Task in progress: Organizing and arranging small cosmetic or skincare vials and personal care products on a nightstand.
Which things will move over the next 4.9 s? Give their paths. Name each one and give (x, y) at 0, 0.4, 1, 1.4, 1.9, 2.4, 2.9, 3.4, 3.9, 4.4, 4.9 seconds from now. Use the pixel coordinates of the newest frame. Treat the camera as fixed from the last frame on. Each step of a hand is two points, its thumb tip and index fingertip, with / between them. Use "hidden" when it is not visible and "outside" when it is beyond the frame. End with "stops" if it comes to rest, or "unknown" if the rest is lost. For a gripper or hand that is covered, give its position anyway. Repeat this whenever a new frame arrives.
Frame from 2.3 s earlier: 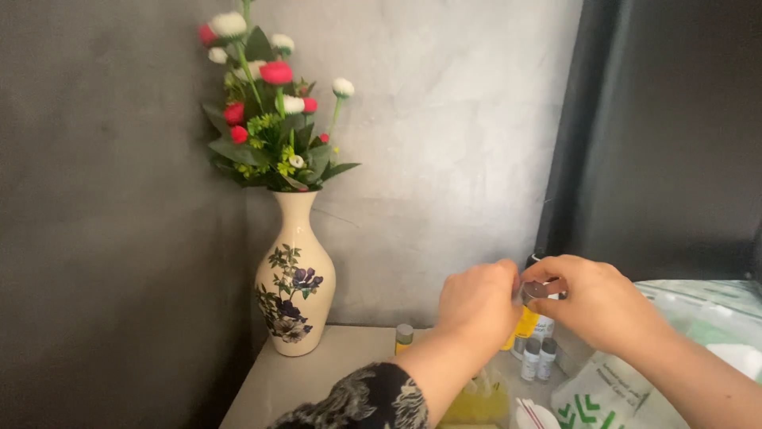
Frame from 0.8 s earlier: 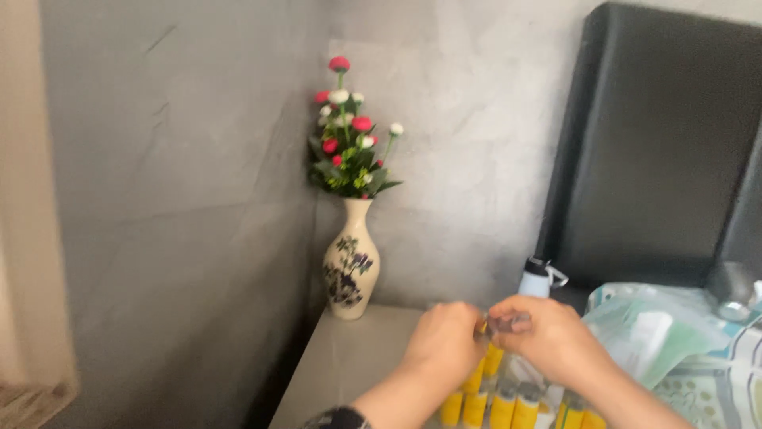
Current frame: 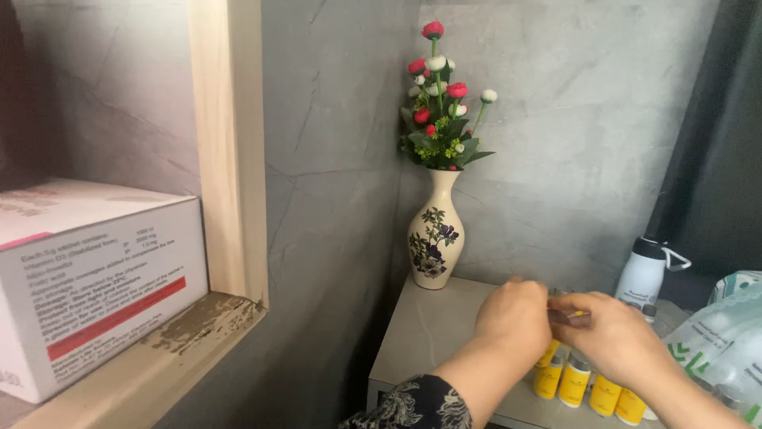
yellow vial with silver cap: (551, 343) (541, 350) (533, 350) (532, 350) (542, 350) (542, 350) hidden hidden hidden hidden hidden
left hand: (535, 315)/(538, 309) (525, 322)/(529, 317) (507, 331)/(510, 322) (505, 333)/(507, 327) (520, 338)/(510, 321) (558, 298)/(550, 267) (578, 287)/(564, 261) (575, 271)/(569, 252) (556, 278)/(558, 262) (555, 278)/(561, 262) (545, 277)/(554, 263)
right hand: (548, 326)/(553, 309) (540, 331)/(545, 317) (534, 343)/(536, 324) (532, 340)/(540, 325) (535, 342)/(547, 296) (573, 306)/(579, 269) (600, 285)/(606, 248) (599, 271)/(601, 238) (601, 278)/(598, 252) (608, 279)/(605, 254) (621, 282)/(615, 261)

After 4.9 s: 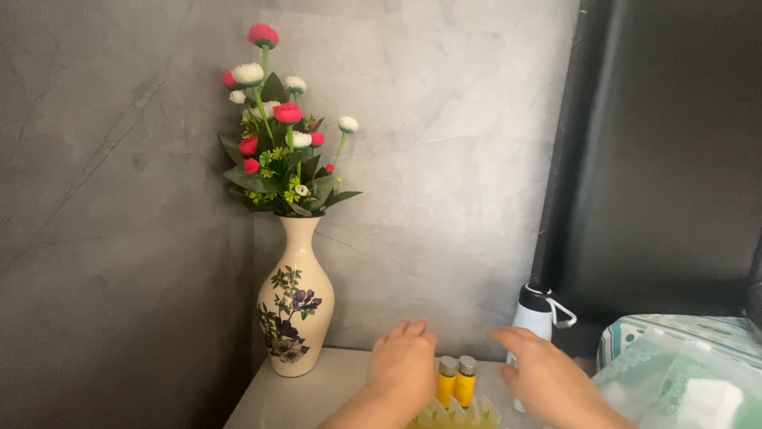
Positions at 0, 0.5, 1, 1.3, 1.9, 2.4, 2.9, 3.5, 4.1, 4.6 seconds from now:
yellow vial with silver cap: (466, 381) (466, 381) (466, 381) (466, 381) (460, 374) (472, 354) (457, 342) (402, 377) (393, 423) (416, 405)
left hand: (415, 368)/(428, 344) (421, 363)/(432, 345) (431, 359)/(438, 353) (443, 361)/(441, 365) (447, 362)/(447, 365) (452, 344)/(456, 344) (433, 343)/(447, 312) (378, 369)/(386, 334) (376, 403)/(376, 377) (397, 407)/(396, 382)
right hand: (503, 371)/(496, 338) (501, 377)/(487, 352) (484, 376)/(473, 356) (474, 368)/(464, 355) (462, 361)/(463, 354) (483, 346)/(479, 332) (466, 332)/(467, 300) (409, 356)/(410, 320) (399, 403)/(402, 374) (411, 410)/(416, 382)

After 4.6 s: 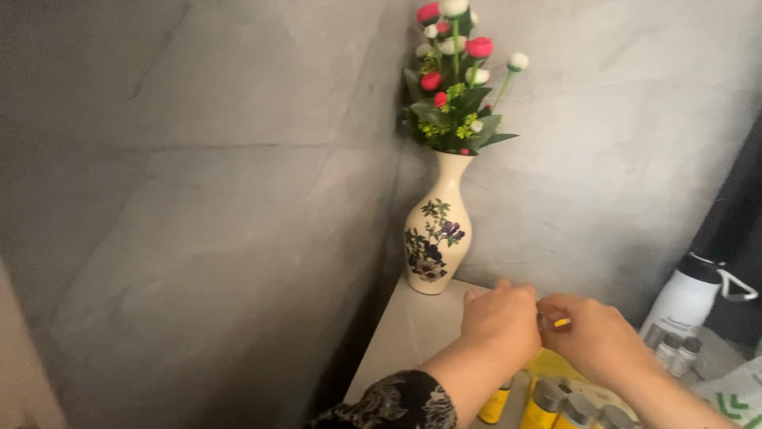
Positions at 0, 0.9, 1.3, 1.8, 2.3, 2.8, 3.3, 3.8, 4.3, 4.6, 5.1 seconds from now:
yellow vial with silver cap: (548, 328) (530, 367) stops
yellow vial with silver cap: (567, 311) (567, 311) (567, 311) (567, 311) (567, 311) (552, 307) (541, 303) (541, 300) (571, 277) (595, 281) (658, 321)
yellow vial with silver cap: (535, 299) (535, 299) (535, 299) (535, 299) (535, 299) (535, 299) hidden hidden hidden (586, 254) (628, 300)
left hand: (528, 326)/(526, 307) (510, 351)/(500, 336) (500, 353)/(493, 346) (492, 342)/(488, 336) (515, 317)/(502, 292) (553, 292)/(556, 274) (525, 283)/(522, 283) (522, 284)/(523, 281) (549, 257)/(554, 244) (577, 258)/(582, 242) (615, 307)/(616, 272)
right hand: (539, 332)/(542, 312) (520, 357)/(530, 341) (516, 355)/(527, 346) (563, 349)/(569, 325) (606, 337)/(611, 318) (606, 301)/(608, 282) (534, 292)/(540, 291) (539, 293)/(542, 285) (570, 273)/(579, 255) (593, 269)/(604, 252) (642, 300)/(652, 273)

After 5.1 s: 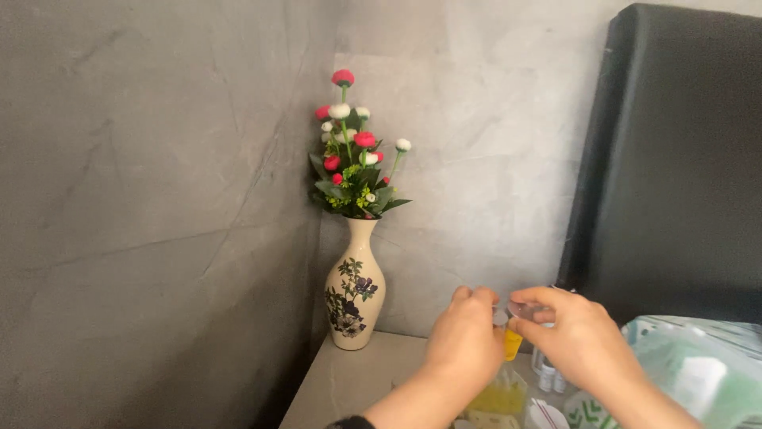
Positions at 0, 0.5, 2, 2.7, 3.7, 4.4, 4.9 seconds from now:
yellow vial with silver cap: (513, 337) (537, 399) outside outside outside outside outside
yellow vial with silver cap: (499, 324) (523, 381) outside hidden hidden hidden outside
left hand: (492, 332)/(491, 303) (515, 390)/(516, 358) outside outside/(567, 422) outside/(566, 416) outside/(560, 415) outside/(561, 413)
right hand: (510, 323)/(517, 301) (534, 382)/(541, 355) outside/(609, 427) outside/(603, 425) outside/(601, 426) outside/(591, 420) outside/(611, 428)

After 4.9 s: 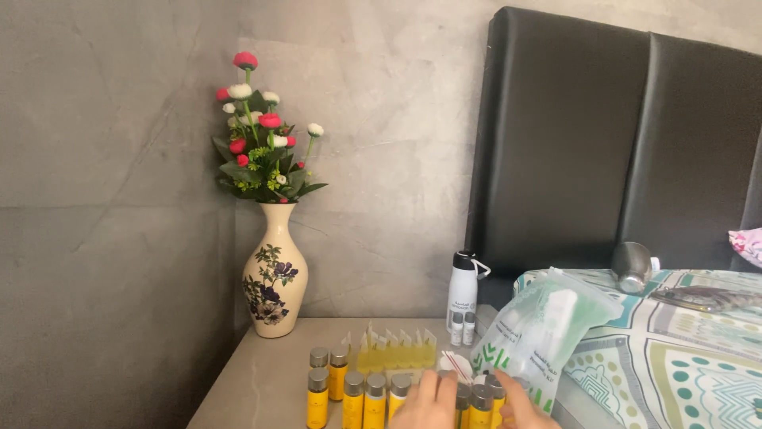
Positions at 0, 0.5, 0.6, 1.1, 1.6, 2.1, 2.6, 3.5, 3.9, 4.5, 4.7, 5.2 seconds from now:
small white vial with gray cap: (456, 329) (456, 329) (456, 329) (456, 329) (456, 329) (456, 329) (456, 329) hidden hidden hidden hidden (408, 296)
small white vial with gray cap: (468, 329) (468, 329) (468, 329) (468, 329) (468, 329) (468, 329) (468, 329) (468, 329) (468, 329) (452, 316) (447, 311) (434, 301)
left hand: (447, 399)/(449, 373) (384, 339)/(393, 316) (379, 332)/(389, 312) (393, 310)/(391, 290) (427, 284)/(411, 230) (402, 300)/(398, 244) (386, 301)/(396, 267) (440, 321)/(438, 311) (440, 324)/(437, 319) (440, 307)/(443, 313) (430, 304)/(432, 303) (404, 295)/(408, 283)
right hand: (506, 418)/(496, 380) (485, 350)/(476, 321) (478, 343)/(468, 314) (444, 319)/(444, 293) (425, 300)/(434, 235) (425, 312)/(432, 249) (455, 304)/(444, 267) (469, 325)/(458, 300) (467, 321)/(458, 306) (455, 317)/(452, 317) (453, 316)/(447, 307) (428, 302)/(432, 288)

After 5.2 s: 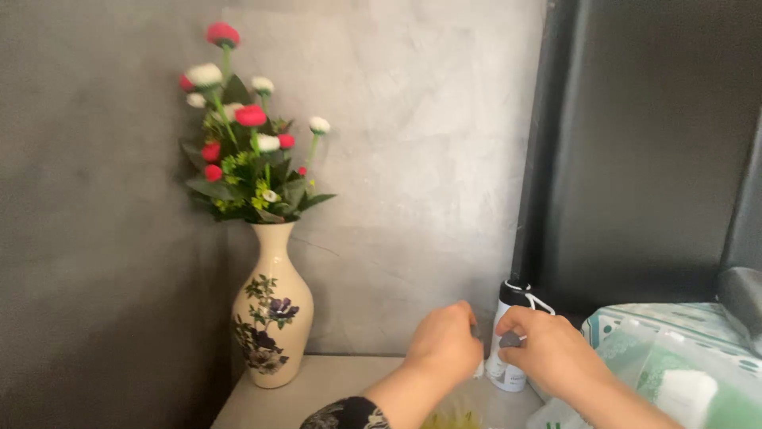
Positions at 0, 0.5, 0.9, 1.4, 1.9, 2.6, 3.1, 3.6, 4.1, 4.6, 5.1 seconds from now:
small white vial with gray cap: (477, 355) (466, 371) (484, 400) (535, 407) (539, 426) outside hidden hidden hidden hidden hidden
small white vial with gray cap: (508, 354) (485, 362) (498, 380) (534, 376) (542, 408) outside outside outside outside outside outside
left hand: (466, 342)/(469, 324) (453, 351)/(458, 329) (472, 372)/(472, 345) (514, 377)/(506, 344) (518, 416)/(509, 369) outside outside outside outside outside outside
right hand: (499, 355)/(503, 333) (485, 358)/(486, 325) (494, 381)/(493, 343) (532, 376)/(525, 328) (537, 408)/(534, 361) outside outside outside outside outside outside

